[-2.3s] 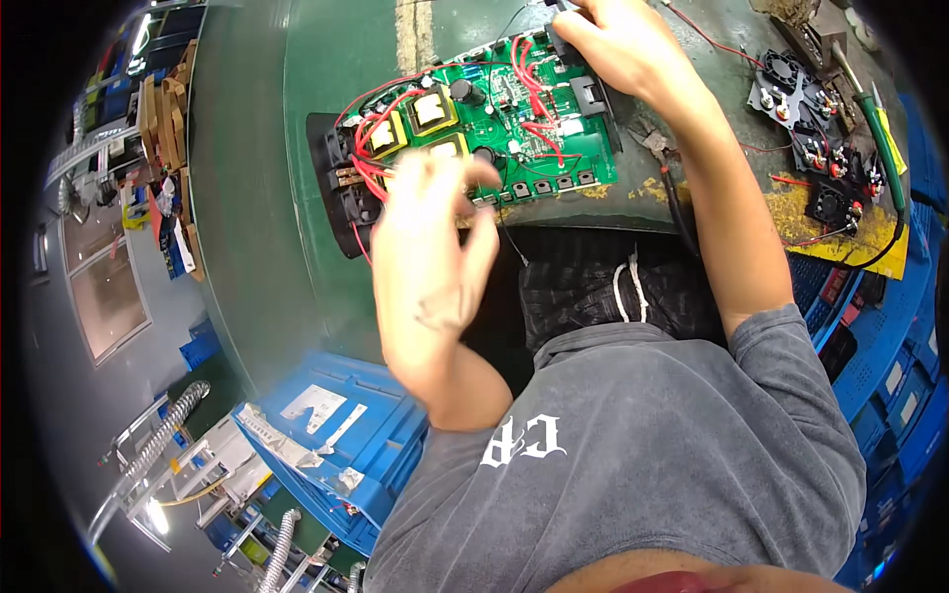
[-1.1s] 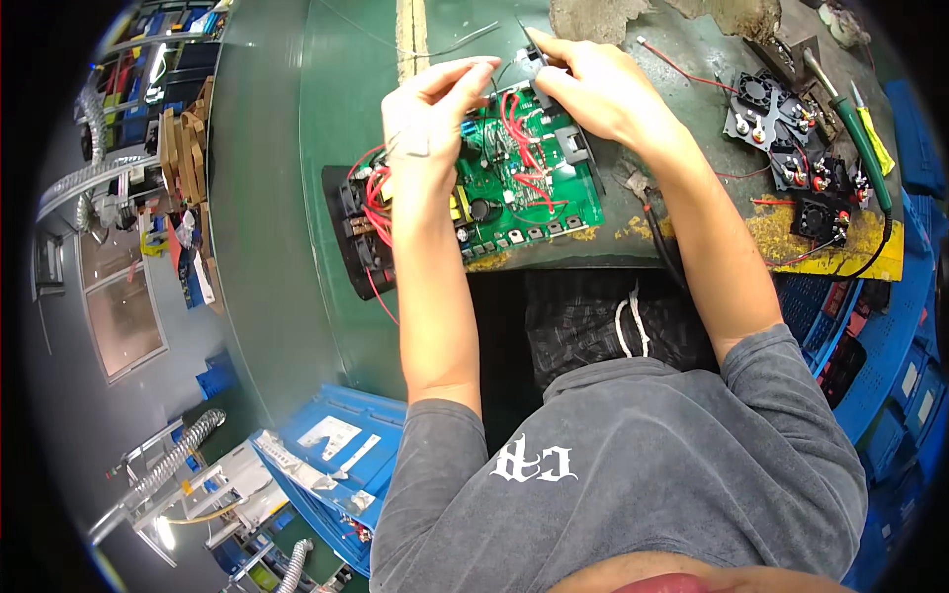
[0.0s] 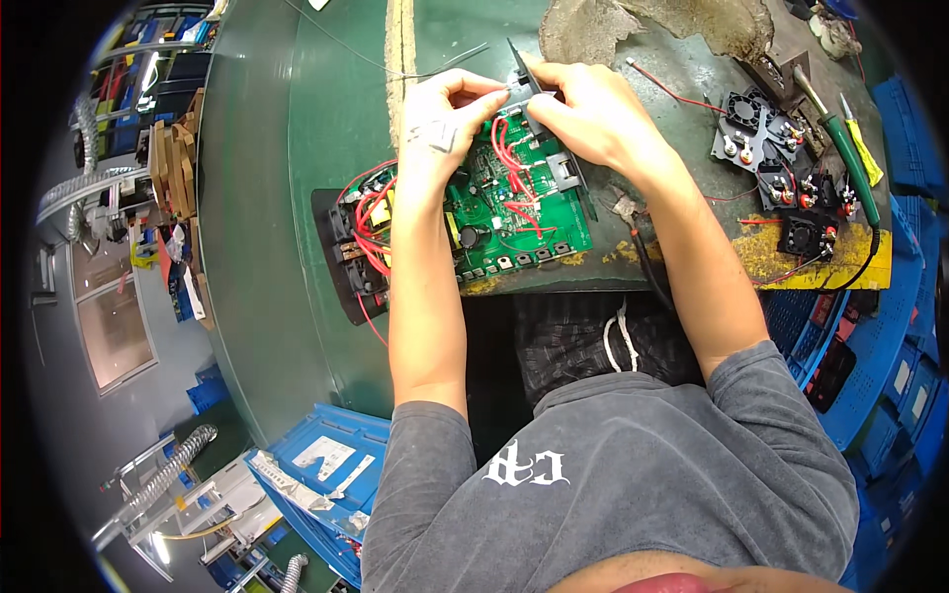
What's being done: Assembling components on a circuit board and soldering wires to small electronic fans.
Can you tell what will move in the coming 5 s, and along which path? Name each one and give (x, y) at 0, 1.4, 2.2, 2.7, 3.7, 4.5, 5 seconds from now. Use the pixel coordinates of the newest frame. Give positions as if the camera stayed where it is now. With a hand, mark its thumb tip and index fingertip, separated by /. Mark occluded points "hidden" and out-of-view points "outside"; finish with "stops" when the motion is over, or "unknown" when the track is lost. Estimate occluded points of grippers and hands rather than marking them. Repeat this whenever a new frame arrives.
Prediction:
green circuit board with red wires: (472, 211) (473, 208) (474, 210) (460, 210) (429, 197) (224, 248) (237, 263)
left hand: (502, 90)/(496, 84) (508, 85)/(497, 81) (515, 82)/(504, 76) (372, 178)/(337, 167) (320, 260)/(335, 289) (231, 322)/(231, 319) (245, 304)/(248, 305)
right hand: (539, 99)/(527, 66) (540, 102)/(529, 69) (529, 103)/(541, 84) (521, 84)/(530, 64) (538, 54)/(552, 67) (540, 79)/(529, 78) (551, 107)/(526, 104)

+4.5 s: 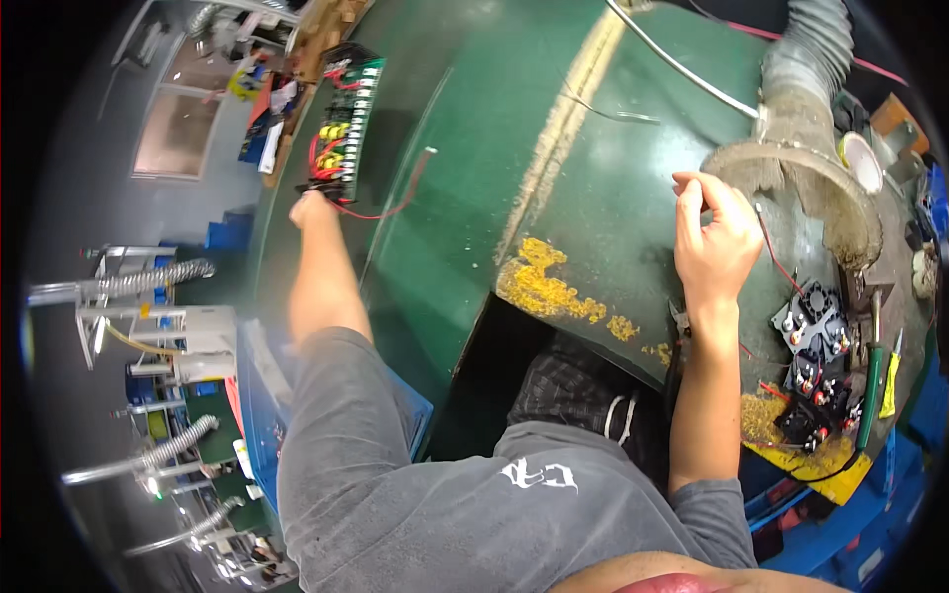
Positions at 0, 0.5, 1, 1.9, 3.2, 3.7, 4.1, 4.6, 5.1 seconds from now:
green circuit board with red wires: (342, 127) (344, 147) (347, 160) (319, 291) stops
black fan panel with terminals: hidden hidden hidden hidden hidden hidden (297, 399) (293, 416) (297, 302)
black fan panel with terminals: hidden hidden hidden hidden hidden hidden hidden (305, 407) (335, 320)
left hand: (310, 190)/(310, 188) (330, 183)/(331, 185) (352, 126)/(358, 121) (578, 258)/(587, 260) (311, 384)/(305, 366) (319, 392)/(283, 380) (301, 400)/(290, 402) (278, 412)/(277, 400) (307, 334)/(257, 316)
right hand: (690, 186)/(682, 179) (685, 213)/(668, 197) (663, 207)/(648, 198) (710, 434)/(708, 428) (911, 404)/(913, 386) (911, 404)/(913, 387) (907, 412)/(909, 392) (907, 407)/(906, 387) (900, 411)/(903, 392)

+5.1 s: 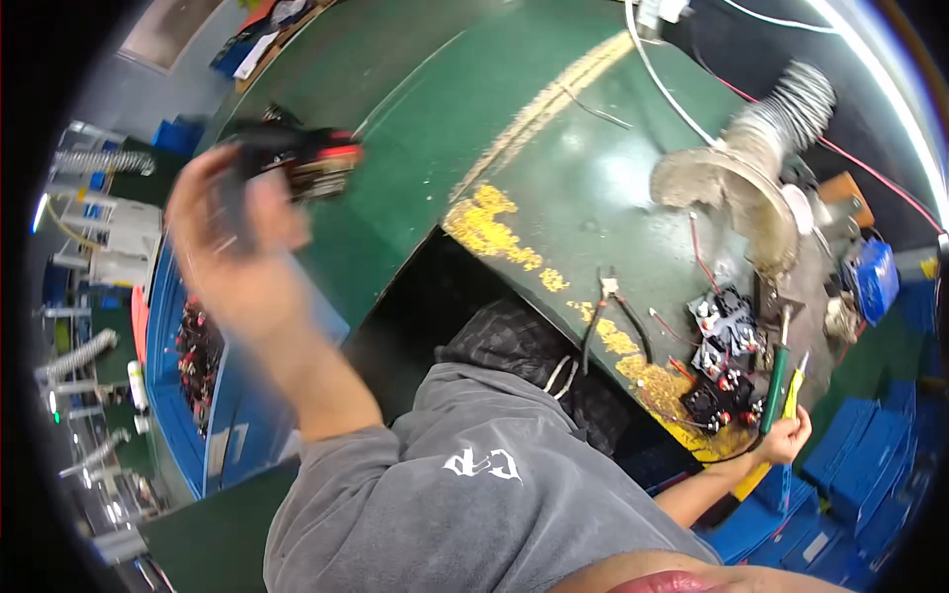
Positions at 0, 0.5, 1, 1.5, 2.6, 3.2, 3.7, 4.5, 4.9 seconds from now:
black fan panel with terminals: (274, 151) (622, 113) (613, 195) (662, 254) (714, 235) (718, 219) stops
black fan panel with terminals: (320, 168) (635, 149) (651, 141) stops
green-handled soldering iron: (781, 353) (781, 353) (781, 353) (781, 353) (781, 353) (781, 353) (781, 353) (789, 374) (790, 406)
left hand: (269, 188)/(226, 154) (627, 121)/(626, 111) (598, 217)/(611, 167) (652, 276)/(652, 223) (706, 243)/(700, 247) (715, 227)/(707, 233) (715, 234)/(712, 224) (684, 246)/(689, 210) (608, 187)/(622, 175)
right hand: (799, 419)/(803, 404) (800, 415)/(804, 401) (816, 429)/(813, 409) (778, 404)/(788, 388) (795, 424)/(799, 406) (792, 434)/(796, 418) (781, 408)/(810, 396) (779, 416)/(801, 384) (786, 458)/(798, 419)

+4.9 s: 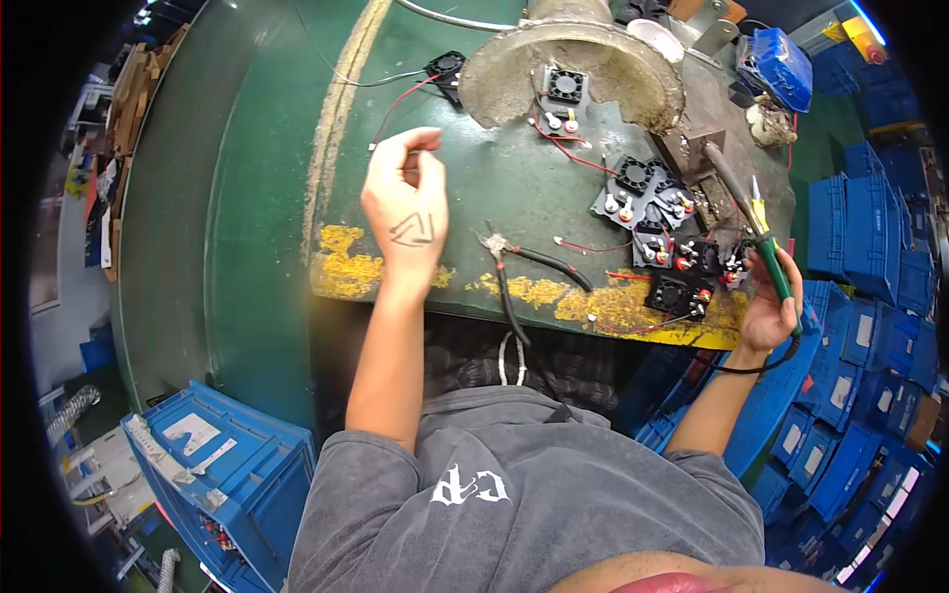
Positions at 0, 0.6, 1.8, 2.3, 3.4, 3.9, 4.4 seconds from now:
green-handled soldering iron: (765, 245) (805, 320) (693, 210) (682, 209) (680, 212) stops
silver solder wire: (369, 85) (397, 77) (435, 130) (440, 117) (449, 116) stops
left hand: (426, 155)/(433, 133) (401, 73)/(399, 65) (525, 141)/(534, 120) (519, 138)/(530, 120) stops
right hand: (790, 299)/(780, 250) (824, 371)/(812, 328) (727, 245)/(716, 216) (720, 245)/(707, 220) (712, 246)/(705, 218) stops

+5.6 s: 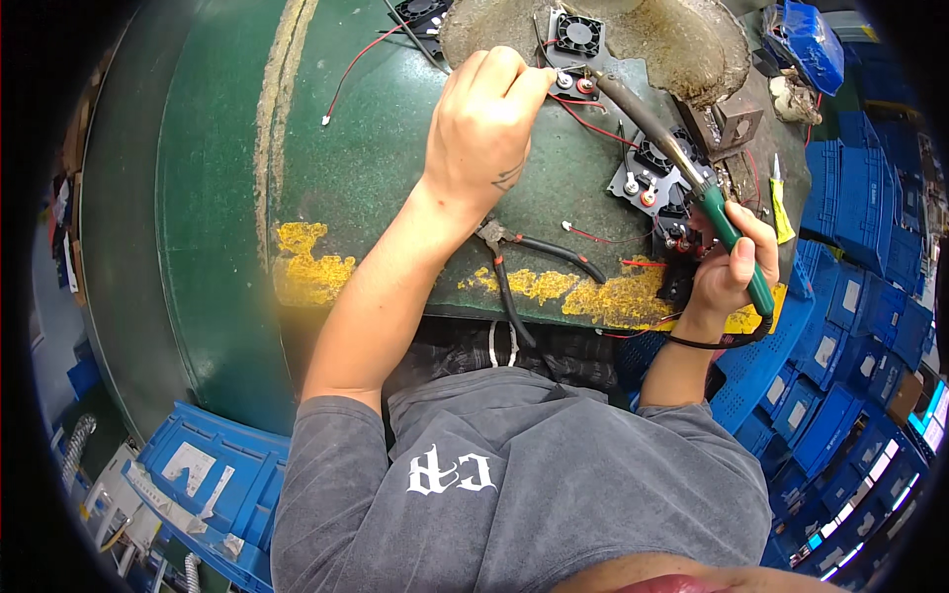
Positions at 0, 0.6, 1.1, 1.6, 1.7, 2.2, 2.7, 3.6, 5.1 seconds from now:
silver solder wire: (440, 67) (440, 66) (440, 66) (441, 66) (441, 66) (442, 65) (444, 66) (388, 85) (388, 56)
left hand: (535, 95)/(549, 79) (529, 91)/(551, 77) (529, 89)/(552, 75) (531, 90)/(553, 77) (534, 94)/(550, 79) (533, 90)/(553, 77) (534, 92)/(553, 78) (500, 73)/(504, 54) (492, 95)/(505, 81)

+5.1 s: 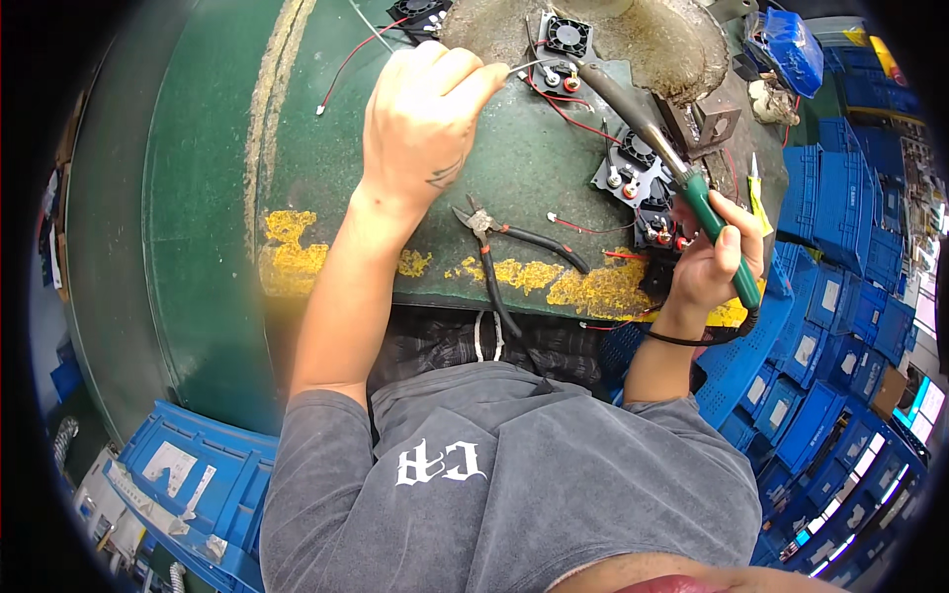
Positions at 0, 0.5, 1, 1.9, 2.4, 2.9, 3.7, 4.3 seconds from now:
silver solder wire: (389, 47) (409, 47) (417, 46) stops
left hand: (485, 89)/(498, 76) (496, 98)/(504, 83) (500, 90)/(518, 74) (509, 87)/(522, 73) (505, 84)/(519, 72) (511, 84)/(525, 72) (512, 86)/(526, 75) (504, 85)/(519, 74)

